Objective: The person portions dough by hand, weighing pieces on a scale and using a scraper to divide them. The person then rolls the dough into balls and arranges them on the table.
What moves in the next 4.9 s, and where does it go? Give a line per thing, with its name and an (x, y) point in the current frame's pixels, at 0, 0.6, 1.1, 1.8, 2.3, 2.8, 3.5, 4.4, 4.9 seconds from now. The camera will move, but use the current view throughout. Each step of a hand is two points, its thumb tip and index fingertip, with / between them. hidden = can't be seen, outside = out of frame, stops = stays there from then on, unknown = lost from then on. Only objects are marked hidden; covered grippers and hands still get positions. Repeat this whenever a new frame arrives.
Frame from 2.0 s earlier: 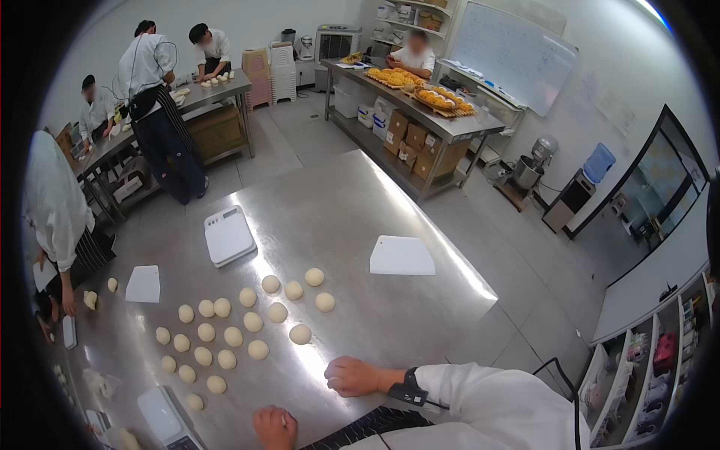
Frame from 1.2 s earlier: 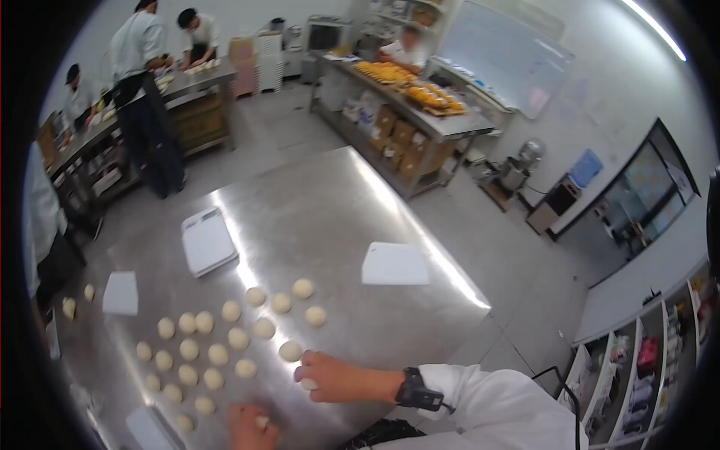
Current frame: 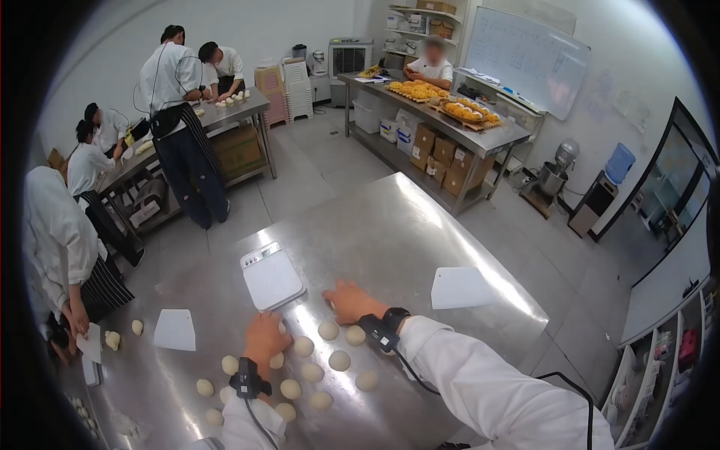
left hand: (284, 335)/(280, 320) outside outside outside outside outside outside/(198, 444) (185, 410)/(172, 398) unknown
right hand: (340, 316)/(329, 302) (410, 422)/(399, 413) outside/(403, 445) outside/(401, 435) outside/(403, 437) outside/(399, 440) outside/(404, 435) outside/(410, 435) unknown

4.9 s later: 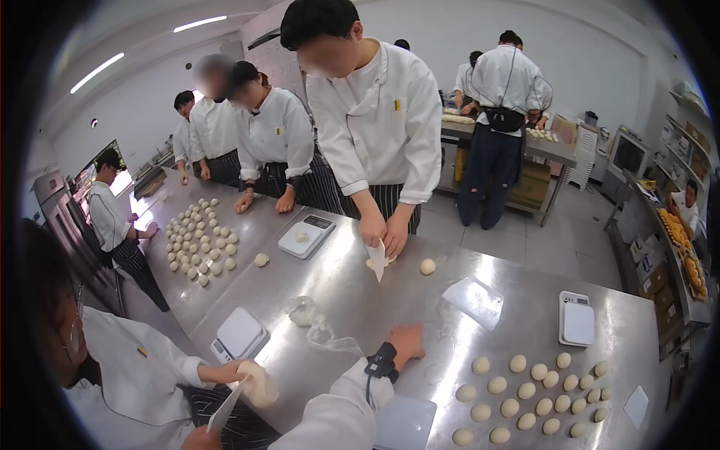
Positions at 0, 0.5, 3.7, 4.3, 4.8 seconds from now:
white plastic dough scraper: (637, 406) (637, 406) (627, 422) (624, 415) (624, 416)

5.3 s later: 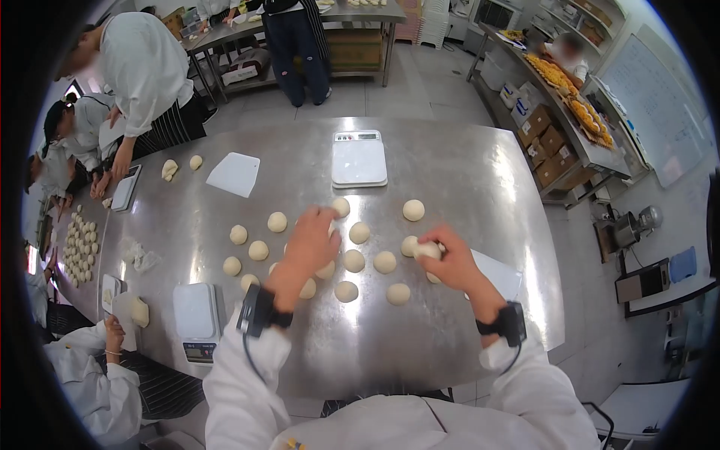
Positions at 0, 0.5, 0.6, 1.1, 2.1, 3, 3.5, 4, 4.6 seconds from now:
round dough ball: (428, 252) (435, 362) (419, 362) hidden hidden hidden hidden hidden hidden
left hand: (334, 238)/(335, 219) (338, 215)/(346, 201) (325, 281)/(336, 267) (336, 351)/(335, 347) (328, 355)/(328, 352) (326, 381)/(325, 376) unknown
right hand: (419, 261)/(418, 246) (422, 365)/(423, 358) (410, 365)/(413, 359) (384, 350)/(386, 347) (380, 349)/(385, 345) (383, 374)/(387, 372) unknown

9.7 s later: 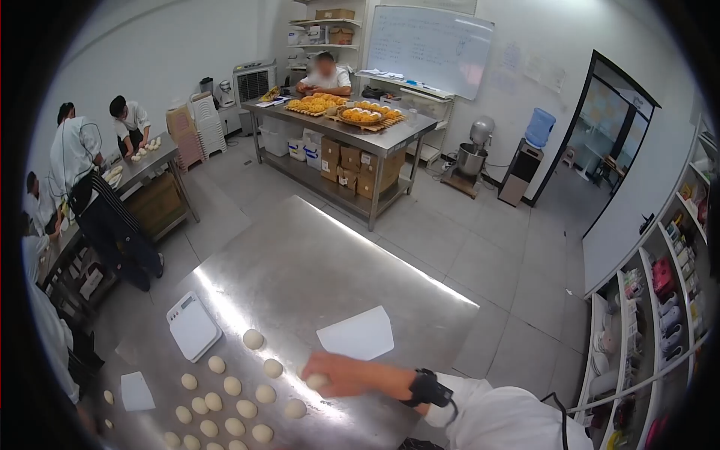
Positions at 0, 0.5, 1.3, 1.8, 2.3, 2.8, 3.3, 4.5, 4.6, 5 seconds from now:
round dough ball: (253, 339) (253, 339) (253, 339) (253, 339) (253, 339) (251, 343) hidden outside stops

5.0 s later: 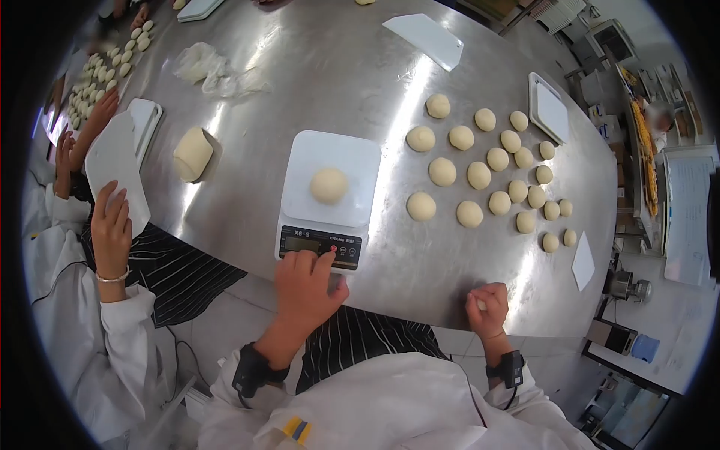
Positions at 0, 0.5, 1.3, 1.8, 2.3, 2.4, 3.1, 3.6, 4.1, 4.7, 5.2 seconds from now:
round dough ball: (328, 184) (342, 190) (417, 278) (417, 278) (417, 278) (417, 278) (417, 278) (376, 232) (330, 179) (323, 183) (329, 184)
round dough ball: (480, 304) (473, 284) stops
left hand: (337, 280)/(332, 247) (347, 204)/(349, 176) (356, 297)/(343, 254) (359, 301)/(343, 258) (362, 293)/(342, 254) (363, 294)/(344, 257) (410, 308)/(420, 276) (421, 284)/(426, 270) (336, 198)/(340, 156) (268, 216)/(252, 172) (328, 200)/(330, 155)
right hand: (470, 295)/(474, 293) (459, 290)/(475, 266) (457, 283)/(473, 261) stops

